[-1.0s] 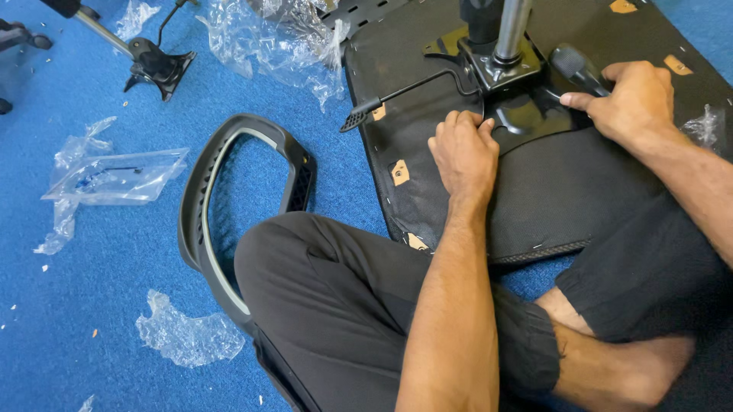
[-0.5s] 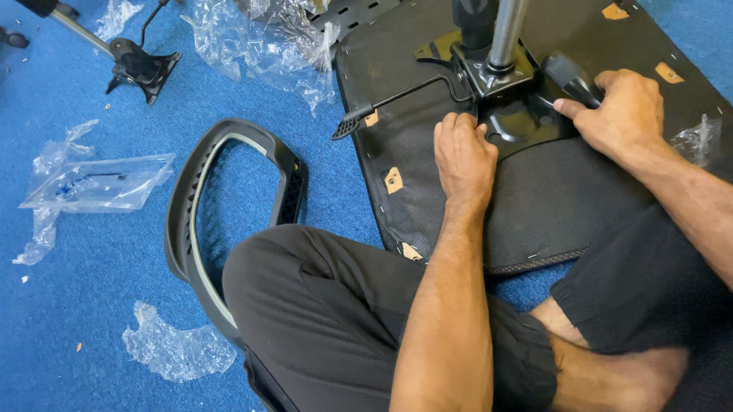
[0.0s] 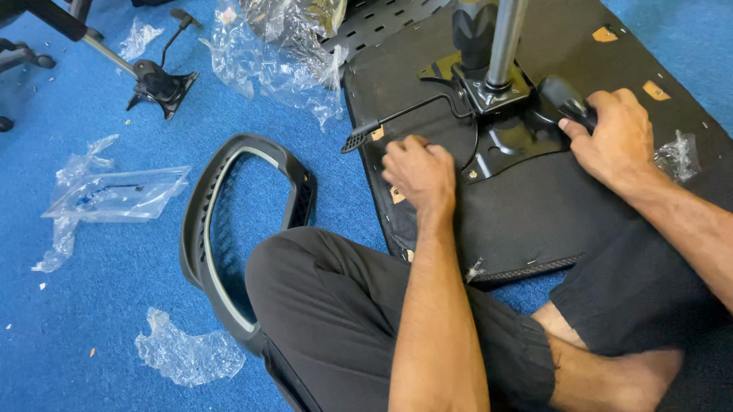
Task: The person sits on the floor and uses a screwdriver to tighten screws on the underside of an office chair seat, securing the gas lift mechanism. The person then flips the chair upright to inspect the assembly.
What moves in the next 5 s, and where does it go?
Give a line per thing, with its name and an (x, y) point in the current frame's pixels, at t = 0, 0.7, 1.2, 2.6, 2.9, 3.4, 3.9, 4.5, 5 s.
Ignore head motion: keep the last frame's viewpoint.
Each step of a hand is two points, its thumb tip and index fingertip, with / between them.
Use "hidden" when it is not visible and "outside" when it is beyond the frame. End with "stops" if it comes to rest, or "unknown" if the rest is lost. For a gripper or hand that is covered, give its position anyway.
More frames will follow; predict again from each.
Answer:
black-handled screwdriver: (593, 121) (565, 241) (573, 251) (555, 261) (570, 261) (596, 259) (641, 288) (602, 302) (612, 283)
left hand: (432, 146)/(420, 145) (400, 148)/(374, 179) (385, 149)/(368, 172) (393, 153)/(368, 187) (387, 159)/(365, 193) (385, 158)/(373, 195) (392, 157)/(375, 192) (401, 165)/(404, 165) (404, 172)/(395, 169)
right hand: (564, 120)/(590, 109) (540, 282)/(531, 232) (544, 273)/(541, 242) (560, 267)/(541, 247) (572, 262)/(557, 242) (583, 265)/(569, 249) (600, 254)/(579, 271) (558, 250)/(577, 278) (557, 255)/(593, 265)

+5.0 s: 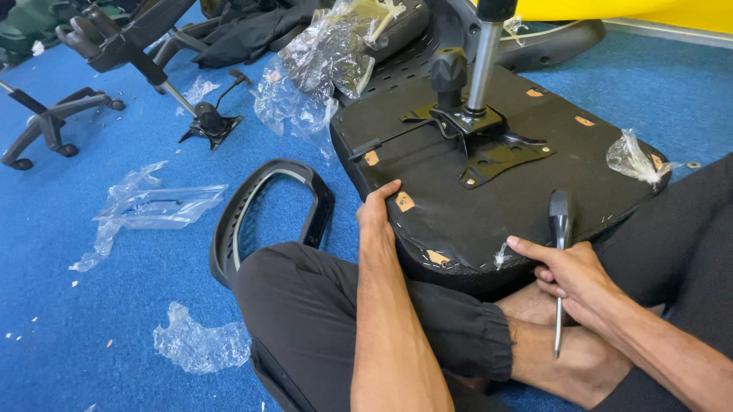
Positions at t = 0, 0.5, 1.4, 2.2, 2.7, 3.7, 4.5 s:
black chair seat with gas lift mechanism: (493, 158) (488, 138) (491, 139) (493, 137) (494, 160) (533, 155) (526, 152)
black-handled screwdriver: (560, 265) (593, 187) (571, 202) (566, 229) (608, 202) (598, 213) (598, 208)
left hand: (399, 182)/(393, 183) (422, 178)/(408, 180) (475, 211)/(472, 225) (365, 166)/(345, 175) (407, 229)/(385, 248) (438, 216)/(417, 236) (487, 188)/(446, 171)
right hand: (517, 244)/(545, 252) (550, 187)/(568, 193) (546, 204)/(566, 196) (523, 245)/(544, 218) (579, 216)/(597, 205) (556, 215)/(565, 204) (578, 212)/(575, 196)

